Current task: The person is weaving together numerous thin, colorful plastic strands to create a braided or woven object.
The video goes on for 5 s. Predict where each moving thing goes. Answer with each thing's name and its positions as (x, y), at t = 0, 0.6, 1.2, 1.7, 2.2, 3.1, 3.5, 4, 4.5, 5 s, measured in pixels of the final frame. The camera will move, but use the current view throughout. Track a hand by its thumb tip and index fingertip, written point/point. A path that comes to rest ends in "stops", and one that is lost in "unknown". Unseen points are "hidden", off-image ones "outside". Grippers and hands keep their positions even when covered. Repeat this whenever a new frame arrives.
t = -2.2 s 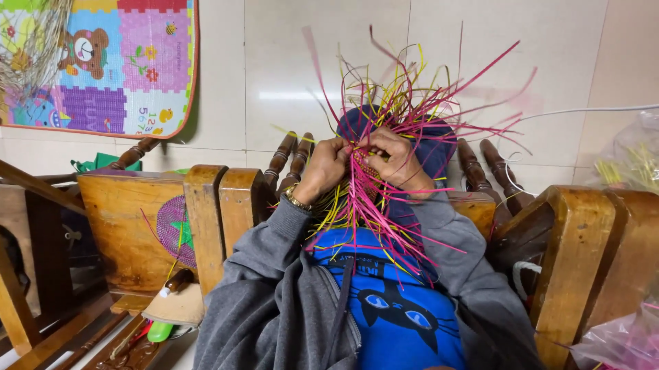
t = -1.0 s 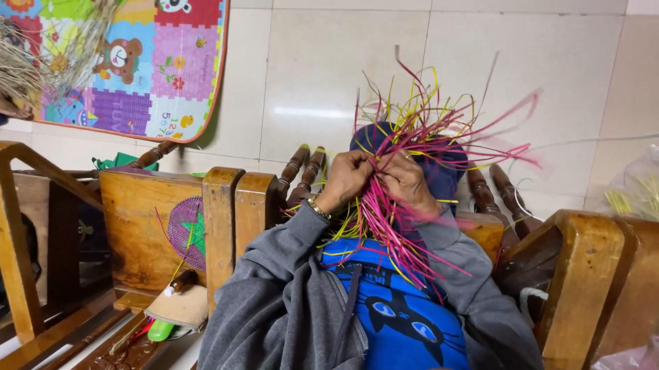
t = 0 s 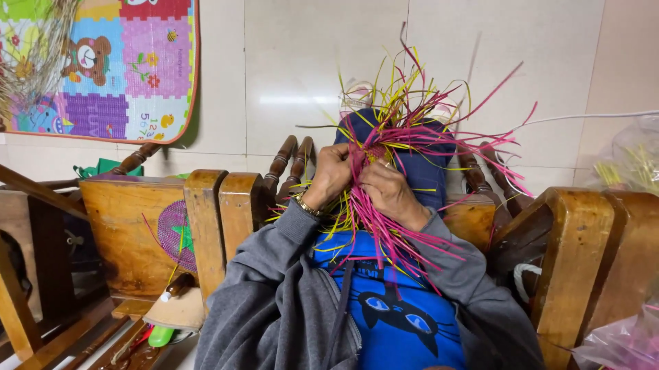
left hand: (358, 149)/(363, 153) (368, 162)/(369, 154) (366, 154)/(365, 149) (363, 152)/(364, 158) (366, 153)/(363, 153) (371, 150)/(363, 157) (362, 153)/(358, 154) (349, 150)/(354, 155) (354, 152)/(362, 152) (363, 153)/(369, 152)
right hand: (360, 181)/(359, 186) (358, 168)/(356, 166) (368, 155)/(371, 145) (354, 206)/(361, 211) (370, 162)/(366, 153) (361, 162)/(355, 164) (321, 199)/(321, 192) (367, 162)/(364, 151) (359, 154)/(357, 142) (365, 149)/(359, 150)

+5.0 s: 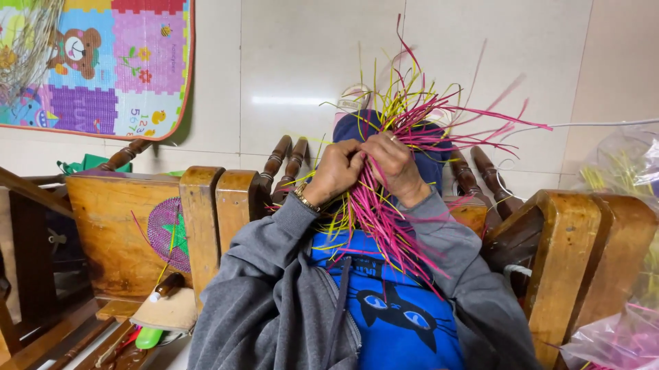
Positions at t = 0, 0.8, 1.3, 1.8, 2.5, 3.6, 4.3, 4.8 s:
left hand: (363, 152)/(369, 152) (360, 150)/(367, 152) (358, 152)/(366, 147) (361, 153)/(369, 152) (369, 159)/(375, 153) (364, 155)/(373, 153) (358, 146)/(362, 148) (346, 167)/(349, 169)
right hand: (366, 149)/(360, 149) (364, 160)/(362, 164) (369, 145)/(369, 144) (368, 169)/(364, 169) (376, 145)/(374, 147) (372, 160)/(368, 160) (368, 213)/(348, 226) (364, 225)/(354, 233)

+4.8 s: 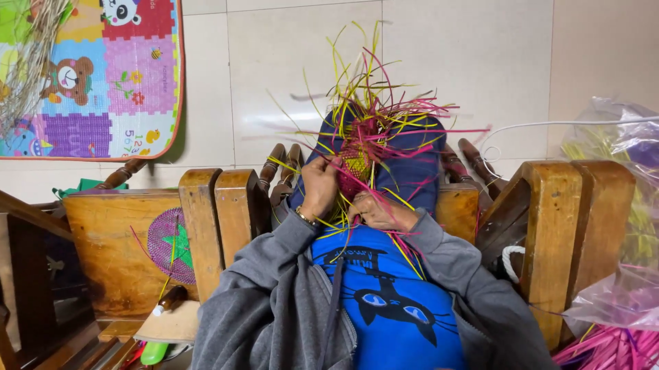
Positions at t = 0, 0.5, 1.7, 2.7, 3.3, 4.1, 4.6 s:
left hand: (338, 159)/(341, 160) (336, 156)/(340, 154) (345, 151)/(346, 148) (345, 147)/(350, 142) (339, 154)/(342, 155) (341, 150)/(343, 150) (345, 148)/(351, 148)
right hand: (360, 211)/(352, 220) (370, 163)/(363, 156) (350, 149)/(344, 142) (352, 150)/(352, 144) (350, 146)/(344, 138) (339, 146)/(332, 140) (345, 155)/(344, 154)

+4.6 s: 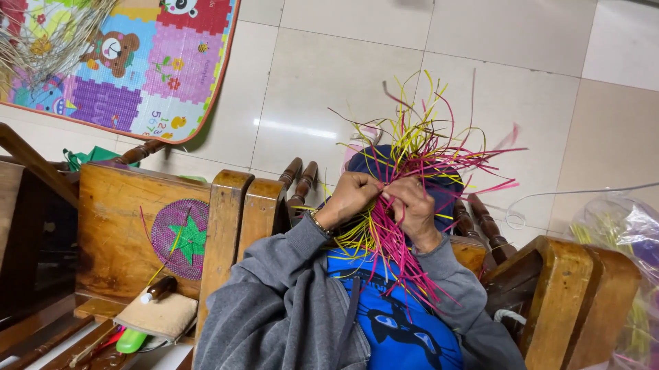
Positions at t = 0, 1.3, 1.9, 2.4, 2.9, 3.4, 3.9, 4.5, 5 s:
right hand: (383, 193)/(382, 191) (384, 193)/(388, 182) (399, 184)/(392, 186) (392, 193)/(388, 193) (394, 181)/(397, 179) (391, 196)/(386, 198) (397, 179)/(396, 177) (377, 209)/(387, 199) (388, 199)/(392, 202)

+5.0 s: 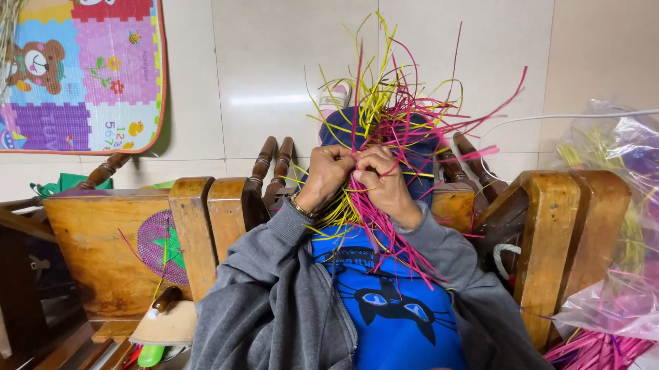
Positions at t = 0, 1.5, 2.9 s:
right hand: (354, 171)/(360, 173) (361, 160)/(363, 146) (359, 156)/(359, 147)

